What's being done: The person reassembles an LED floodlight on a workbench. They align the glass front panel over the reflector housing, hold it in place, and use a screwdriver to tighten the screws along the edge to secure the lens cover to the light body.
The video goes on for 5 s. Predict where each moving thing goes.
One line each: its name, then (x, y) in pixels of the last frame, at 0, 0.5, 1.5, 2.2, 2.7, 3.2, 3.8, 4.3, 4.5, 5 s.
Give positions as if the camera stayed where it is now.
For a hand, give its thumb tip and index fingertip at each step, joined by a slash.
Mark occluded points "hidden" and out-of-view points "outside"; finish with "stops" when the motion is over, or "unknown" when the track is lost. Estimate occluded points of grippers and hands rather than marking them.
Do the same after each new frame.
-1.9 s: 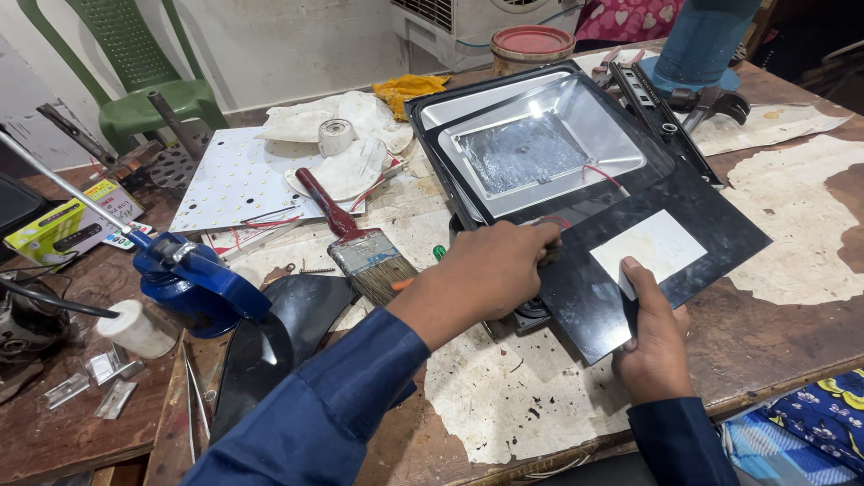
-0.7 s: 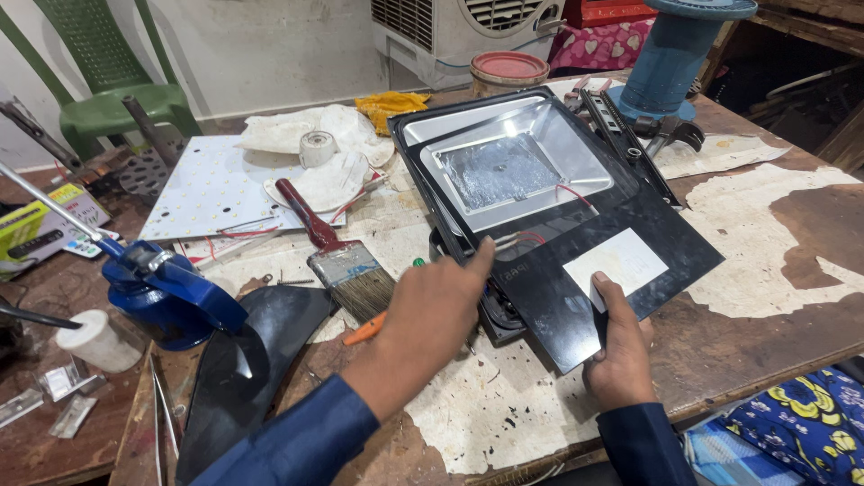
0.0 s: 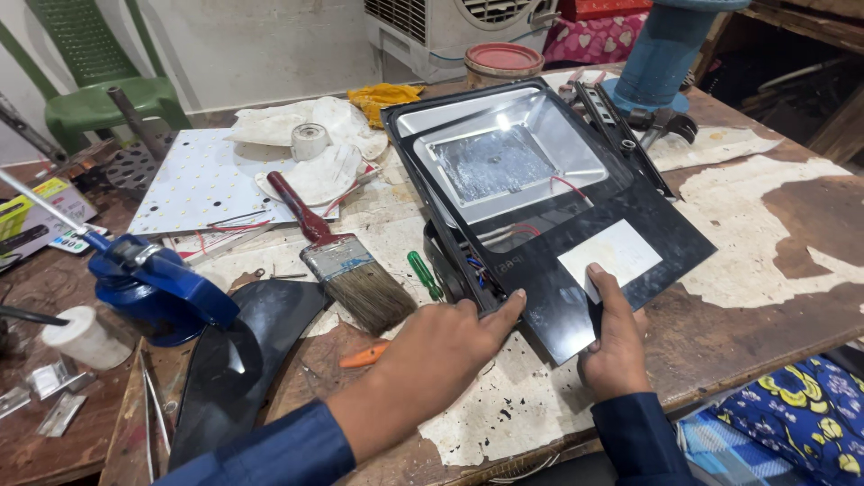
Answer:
small orange and black brush: (429, 331) (417, 317) (421, 314) (422, 307) (426, 321) (439, 277) (457, 293) (453, 270) (456, 283) (440, 285)
left hand: (462, 311)/(503, 260) (459, 321)/(486, 258) (463, 318)/(492, 268) (465, 308)/(506, 265) (463, 315)/(501, 279) (479, 286)/(512, 247) (502, 279)/(532, 255) (507, 281)/(542, 253) (499, 285)/(536, 261) (488, 296)/(529, 266)

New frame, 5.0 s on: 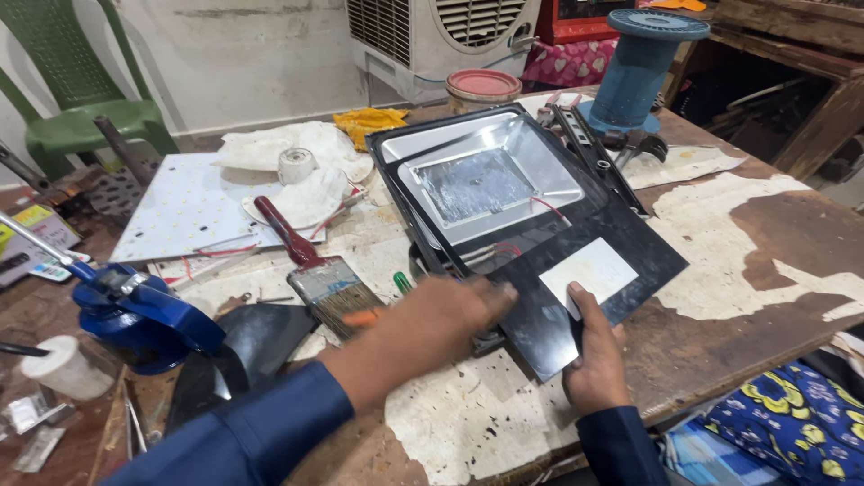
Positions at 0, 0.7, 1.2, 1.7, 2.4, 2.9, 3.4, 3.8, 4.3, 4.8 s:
small orange and black brush: (427, 302) (437, 308) (449, 282) (456, 313) (443, 300) (444, 310) (446, 302) (453, 304) (438, 352) (433, 348)
left hand: (473, 312)/(511, 282) (479, 307)/(512, 272) (476, 287)/(481, 266) (469, 319)/(501, 279) (463, 326)/(502, 283) (455, 315)/(488, 267) (481, 294)/(480, 257) (470, 306)/(458, 263) (431, 356)/(472, 295) (429, 350)/(481, 294)

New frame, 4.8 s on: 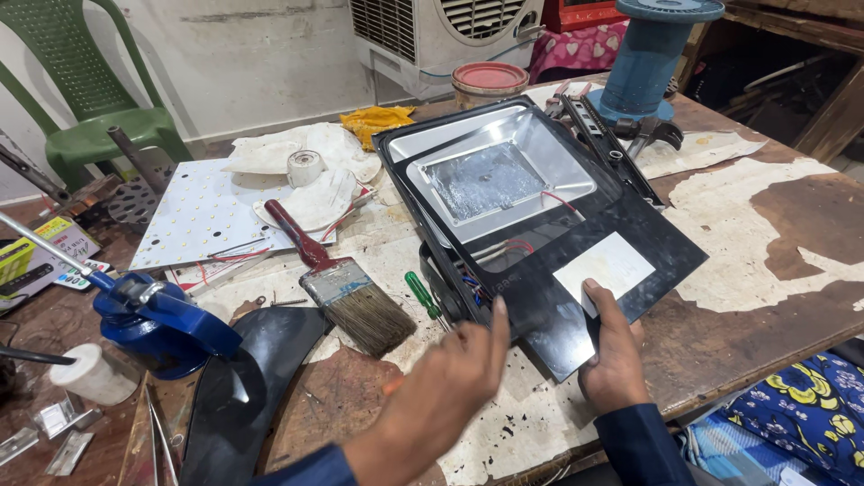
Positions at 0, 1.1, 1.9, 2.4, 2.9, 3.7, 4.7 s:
small orange and black brush: (448, 344) (476, 319) (439, 316) (457, 312) (415, 321) (460, 306) (451, 305)
left hand: (444, 346)/(495, 290) (497, 334)/(503, 295) (446, 323)/(442, 329) (478, 307)/(471, 312) (438, 319)/(434, 321) (475, 303)/(471, 309) (455, 312)/(458, 308)

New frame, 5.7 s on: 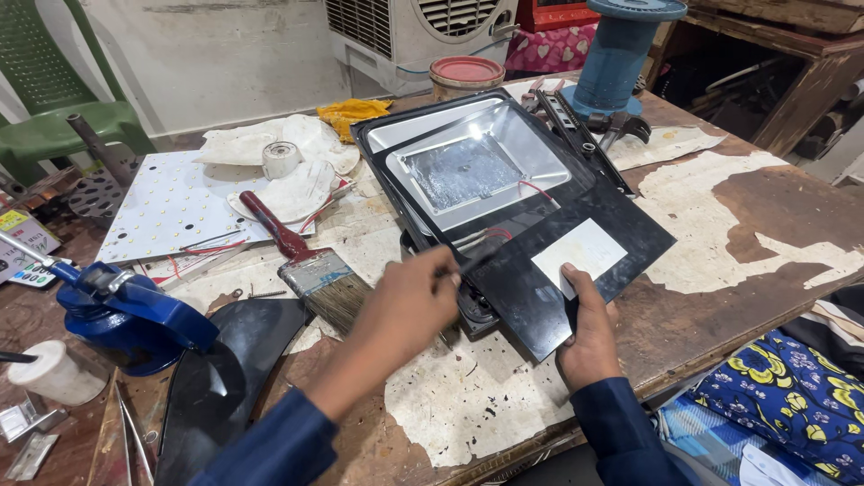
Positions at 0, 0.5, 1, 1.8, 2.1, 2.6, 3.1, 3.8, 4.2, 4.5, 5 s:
small orange and black brush: (440, 281) (446, 278) (448, 266) (569, 231) (580, 234) (597, 226) (618, 261) (581, 228) (568, 229) (577, 239) (584, 246)
left hand: (458, 287)/(460, 292) (454, 279)/(453, 273) (474, 261)/(472, 261) (589, 227)/(586, 224) (602, 236)/(601, 235) (626, 220)/(618, 219) (651, 245)/(645, 249) (612, 227)/(614, 221) (600, 224)/(601, 222) (598, 231)/(607, 219) (620, 244)/(625, 239)

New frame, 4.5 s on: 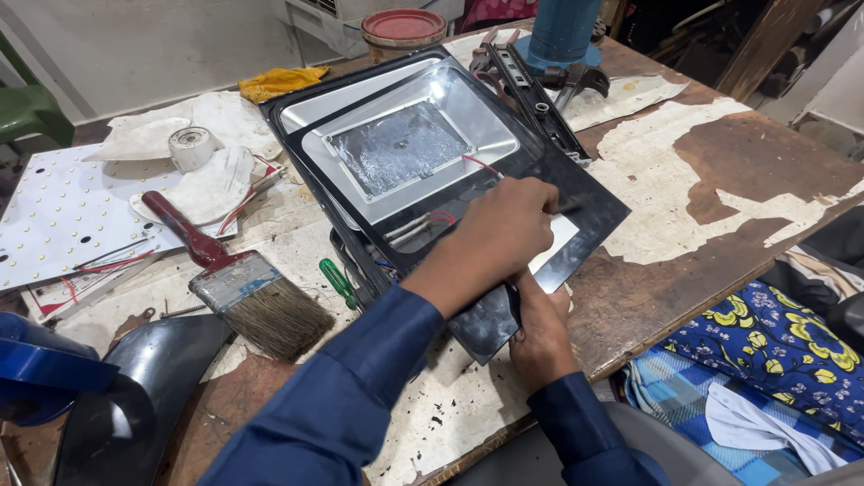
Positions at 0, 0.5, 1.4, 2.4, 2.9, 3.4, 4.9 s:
small orange and black brush: (516, 227) (525, 237) (529, 262) (514, 214) (480, 196) (487, 198) (480, 279)
left hand: (536, 218)/(547, 203) (558, 232)/(565, 224) (569, 250)/(567, 236) (519, 204)/(514, 190) (490, 185)/(487, 201) (494, 187)/(492, 215) (495, 253)/(477, 264)
right hand: (515, 259)/(517, 256) (517, 263)/(519, 261) (521, 269)/(516, 267) (541, 261)/(532, 275) (541, 273)/(533, 280) (522, 297)/(538, 300) (534, 286)/(536, 288)

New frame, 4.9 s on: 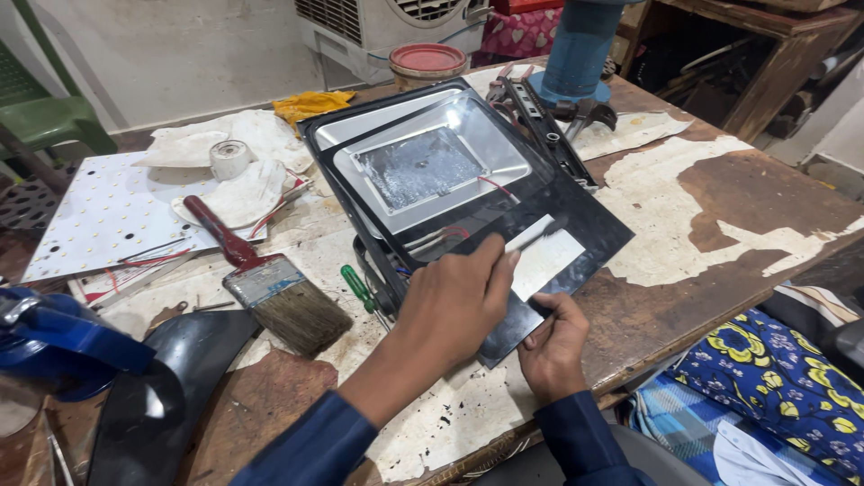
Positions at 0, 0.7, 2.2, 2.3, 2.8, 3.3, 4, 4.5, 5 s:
small orange and black brush: (497, 265) (285, 317) (306, 319) stops
green-handled screwdriver: (370, 302) (370, 302) (378, 316) (378, 320) (432, 342) (500, 357) (513, 360) stops
left hand: (507, 256)/(490, 267) (302, 317)/(280, 299) (345, 313)/(358, 287) (342, 311)/(360, 287) (364, 340)/(390, 301) (480, 405)/(488, 352) (510, 406)/(509, 363) (499, 454)/(507, 395) (507, 450)/(510, 388)

